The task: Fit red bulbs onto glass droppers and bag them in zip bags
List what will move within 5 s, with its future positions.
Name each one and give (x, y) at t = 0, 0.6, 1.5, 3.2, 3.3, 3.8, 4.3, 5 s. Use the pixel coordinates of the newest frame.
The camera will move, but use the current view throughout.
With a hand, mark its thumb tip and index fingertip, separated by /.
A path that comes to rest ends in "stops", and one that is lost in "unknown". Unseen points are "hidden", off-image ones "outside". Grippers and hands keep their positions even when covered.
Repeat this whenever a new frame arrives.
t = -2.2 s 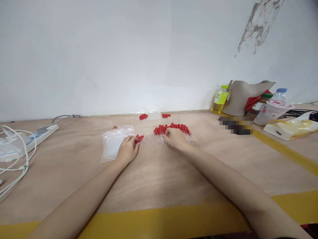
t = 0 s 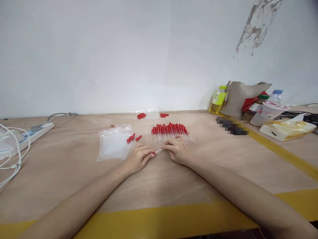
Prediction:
glass dropper tube: (160, 151) (158, 152) (166, 140) hidden hidden hidden hidden hidden
red rubber bulb: (139, 138) (139, 138) hidden (138, 139) (140, 139) (150, 145) (150, 146) (153, 154)
glass dropper tube: hidden hidden hidden hidden (158, 136) (162, 144) (160, 146) (160, 151)
left hand: (154, 154)/(156, 155) (154, 155)/(153, 155) (145, 147)/(147, 140) (138, 142)/(141, 142) (137, 142)/(142, 142) (148, 148)/(151, 145) (151, 149)/(154, 146) (155, 155)/(156, 156)
right hand: (169, 148)/(160, 148) (163, 152)/(161, 153) (169, 142)/(167, 145) unknown

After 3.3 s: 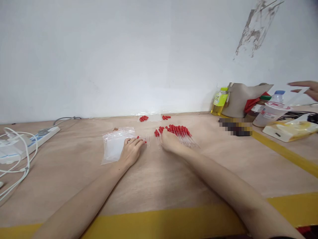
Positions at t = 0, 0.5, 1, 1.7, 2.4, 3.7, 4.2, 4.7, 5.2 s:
red rubber bulb: (144, 141) (154, 148) (154, 149) (157, 156) (158, 157) (166, 132) hidden hidden hidden
glass dropper tube: (161, 139) (165, 146) (163, 149) (164, 153) (164, 156) (165, 140) hidden hidden hidden
red rubber bulb: (133, 143) (133, 143) (133, 143) (133, 143) (133, 143) (137, 141) (141, 145) (139, 145) (155, 153)
glass dropper tube: hidden hidden hidden hidden hidden hidden hidden (152, 139) (173, 144)
left hand: (141, 144)/(145, 144) (152, 150)/(155, 147) (155, 151)/(157, 148) (159, 157)/(160, 158) (159, 159)/(159, 159) (142, 147)/(143, 145) (146, 146)/(143, 146) (143, 146)/(142, 142) (156, 153)/(157, 150)
right hand: (161, 137)/(163, 135) (172, 148)/(167, 145) (168, 151)/(164, 149) (170, 152)/(164, 152) (166, 155)/(167, 161) (165, 134)/(168, 137) (154, 138)/(156, 139) (154, 137)/(155, 137) (180, 146)/(175, 145)

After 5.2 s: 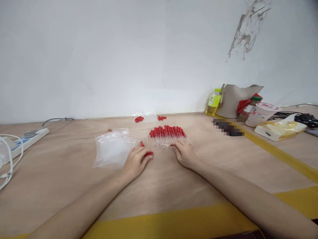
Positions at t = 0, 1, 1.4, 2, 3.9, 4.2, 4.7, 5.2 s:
red rubber bulb: (150, 154) (152, 160) (151, 159) (153, 157) hidden hidden hidden hidden
glass dropper tube: (168, 145) (160, 157) (159, 158) (160, 156) hidden hidden hidden hidden
red rubber bulb: (142, 144) (142, 144) (142, 144) hidden (134, 144) (143, 149) (149, 155) (151, 158)
glass dropper tube: hidden hidden hidden hidden (146, 141) (159, 144) (159, 154) (159, 156)
left hand: (151, 155)/(152, 152) (155, 161)/(155, 161) (155, 161)/(154, 161) (151, 156)/(152, 147) (135, 145)/(137, 145) (145, 151)/(146, 148) (152, 157)/(153, 154) (153, 159)/(155, 158)
right hand: (175, 147)/(170, 146) (165, 155)/(164, 157) (164, 156)/(165, 161) (163, 154)/(164, 157) (147, 139)/(146, 139) (166, 146)/(162, 145) (165, 155)/(164, 156) (164, 154)/(162, 156)

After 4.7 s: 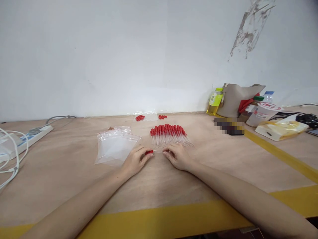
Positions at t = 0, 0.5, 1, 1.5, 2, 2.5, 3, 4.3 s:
red rubber bulb: (150, 152) (152, 155) (151, 156) (152, 158) (144, 145) (149, 133) stops
glass dropper tube: (160, 152) (159, 153) (159, 155) (158, 157) (155, 150) (150, 142) stops
clear zip bag: (119, 147) (119, 147) (119, 147) (119, 147) (119, 147) (119, 147) (119, 147) (166, 151)
left hand: (152, 154)/(153, 152) (153, 157)/(155, 156) (154, 157)/(154, 157) (154, 159)/(155, 158) (147, 147)/(143, 139) (153, 133)/(147, 129) (150, 129)/(146, 129) (154, 158)/(160, 148)
right hand: (165, 153)/(164, 154) (164, 152)/(162, 154) (163, 153)/(163, 156) (161, 155)/(162, 161) (162, 152)/(157, 153) (173, 147)/(171, 147) (178, 145)/(176, 146) (174, 152)/(170, 143)

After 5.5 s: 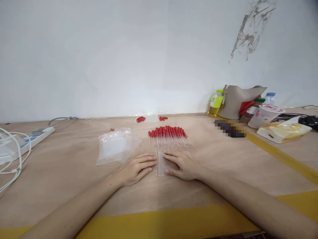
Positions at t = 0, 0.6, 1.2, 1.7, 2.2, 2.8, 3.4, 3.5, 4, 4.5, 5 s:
red rubber bulb: (150, 134) (150, 134) (150, 134) (151, 134) (128, 146) (141, 156) (150, 163) (153, 163) (156, 163) stops
glass dropper tube: (150, 142) (150, 142) (150, 142) (146, 148) (142, 156) (153, 158) (162, 164) (164, 164) (168, 163) stops
left hand: (151, 170)/(159, 164) (153, 181)/(161, 170) (149, 141)/(147, 138) (156, 131)/(155, 131) (135, 149)/(129, 141) (149, 158)/(143, 155) (151, 165)/(154, 156) (152, 166)/(152, 157) (151, 163)/(153, 154) (144, 147)/(144, 145) (151, 131)/(147, 133)
right hand: (168, 174)/(163, 157) (173, 171)/(166, 152) (172, 169)/(166, 153) (171, 169)/(165, 153) (172, 168)/(166, 153) (171, 168)/(166, 153) (167, 172)/(161, 155) (169, 174)/(162, 154) (177, 177)/(168, 154) stops

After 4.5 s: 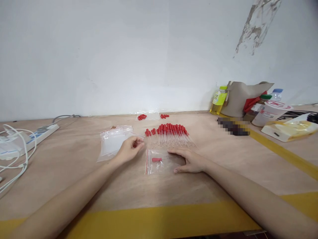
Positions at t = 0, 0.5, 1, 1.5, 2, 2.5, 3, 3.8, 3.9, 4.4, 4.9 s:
glass dropper with red bulb: (148, 137) (149, 136) (129, 149) (139, 154) (153, 163) (156, 165) (159, 164) stops
glass dropper with red bulb: (151, 136) (151, 136) (151, 136) (151, 136) (151, 136) (151, 136) (151, 136) (147, 134) (141, 131) (129, 150) (148, 155)
left hand: (145, 144)/(144, 142) (151, 128)/(147, 130) (123, 140)/(119, 138) (135, 151)/(132, 149) (146, 165)/(146, 164) (149, 168)/(148, 167) (142, 158)/(142, 155) (149, 124)/(147, 127) (139, 123)/(139, 126) (121, 147)/(118, 146) (142, 155)/(140, 153)

